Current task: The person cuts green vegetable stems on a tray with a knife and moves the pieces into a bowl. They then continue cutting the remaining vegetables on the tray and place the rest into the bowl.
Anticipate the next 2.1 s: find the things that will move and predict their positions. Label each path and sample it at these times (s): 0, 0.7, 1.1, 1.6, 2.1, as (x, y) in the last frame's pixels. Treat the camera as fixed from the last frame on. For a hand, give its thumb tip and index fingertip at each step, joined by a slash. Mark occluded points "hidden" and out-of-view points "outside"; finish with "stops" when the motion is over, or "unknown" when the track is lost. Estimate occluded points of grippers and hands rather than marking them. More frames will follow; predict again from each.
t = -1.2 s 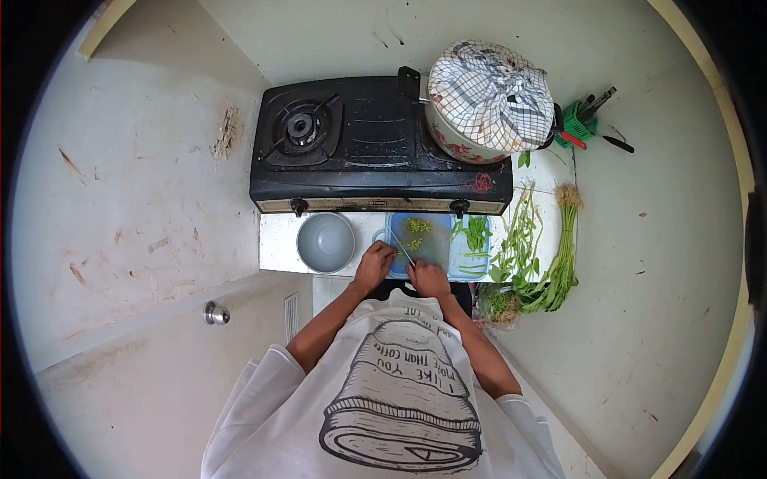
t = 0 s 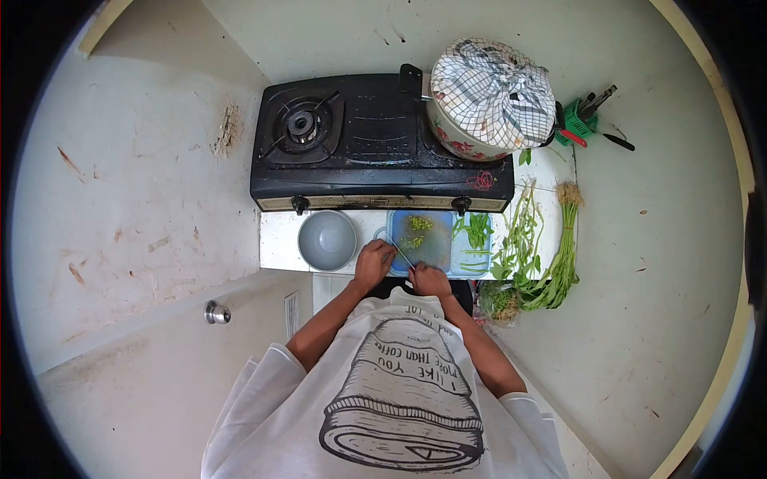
small kitchen knife: (405, 257) (404, 257) (417, 242) (423, 249) (432, 255)
left hand: (393, 255)/(394, 252) (393, 254)/(391, 252) (393, 250)/(391, 241) (407, 250)/(414, 231) (400, 248)/(404, 227)
right hand: (407, 270)/(420, 273) (407, 272)/(421, 272) (422, 257)/(433, 256) (431, 263)/(439, 258) (442, 264)/(449, 258)

